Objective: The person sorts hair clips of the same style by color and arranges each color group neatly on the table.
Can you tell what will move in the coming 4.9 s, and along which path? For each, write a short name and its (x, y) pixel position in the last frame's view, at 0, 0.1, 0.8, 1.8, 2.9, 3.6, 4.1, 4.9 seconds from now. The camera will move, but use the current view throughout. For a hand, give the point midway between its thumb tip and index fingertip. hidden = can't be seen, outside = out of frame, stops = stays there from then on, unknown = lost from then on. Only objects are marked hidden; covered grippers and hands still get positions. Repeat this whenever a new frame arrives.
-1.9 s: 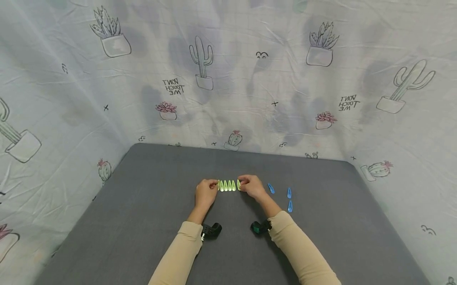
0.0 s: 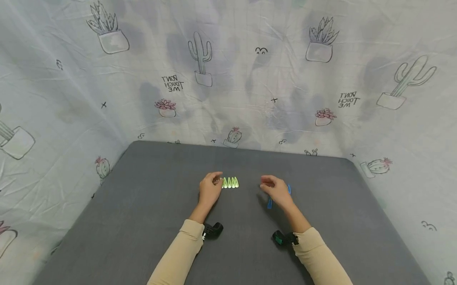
blue hair clip: (269, 204) (269, 204) (269, 204) (270, 203) (262, 201) (224, 195) (216, 194) (218, 193)
left hand: (221, 178) (224, 179) (266, 204) (270, 204) (261, 201) (221, 193) (213, 191) (215, 192)
right hand: (259, 183) (263, 183) (290, 198) (288, 202) (289, 199) stops

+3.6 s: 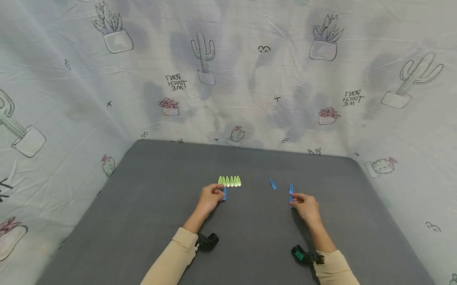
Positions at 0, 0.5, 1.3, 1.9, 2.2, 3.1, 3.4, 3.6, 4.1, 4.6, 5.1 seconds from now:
blue hair clip: (291, 200) (290, 201) (290, 200) (278, 200) (262, 197) (228, 192) stops
right hand: (291, 201) (291, 201) (291, 199) (278, 198) (261, 196) (226, 192) (223, 191) (223, 192) (223, 191) (232, 185) (255, 180)

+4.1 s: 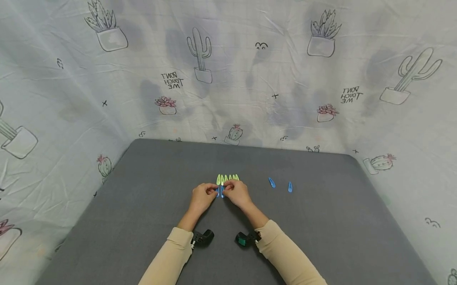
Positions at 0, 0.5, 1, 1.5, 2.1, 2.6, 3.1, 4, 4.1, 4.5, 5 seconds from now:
blue hair clip: (290, 187) (290, 187) (290, 187) (290, 187) (290, 187) (289, 186) (289, 184) (275, 185) (271, 185) (256, 186) (238, 189)
right hand: (221, 190) (231, 184) (253, 179) (275, 178) (290, 179) (291, 182) (290, 184) (274, 183) (270, 183) (255, 184) (237, 186)

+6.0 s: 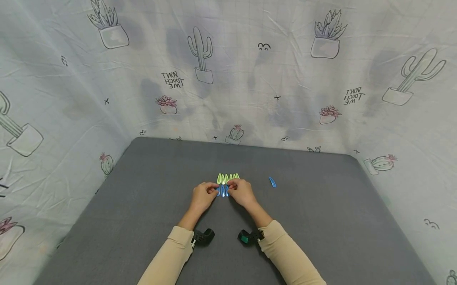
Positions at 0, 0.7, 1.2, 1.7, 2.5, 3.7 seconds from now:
blue hair clip: (273, 182) (273, 182) (273, 182) (273, 182) (272, 180) (246, 188)
right hand: (225, 189) (230, 185) (252, 179) (270, 177) (270, 180) (244, 186)

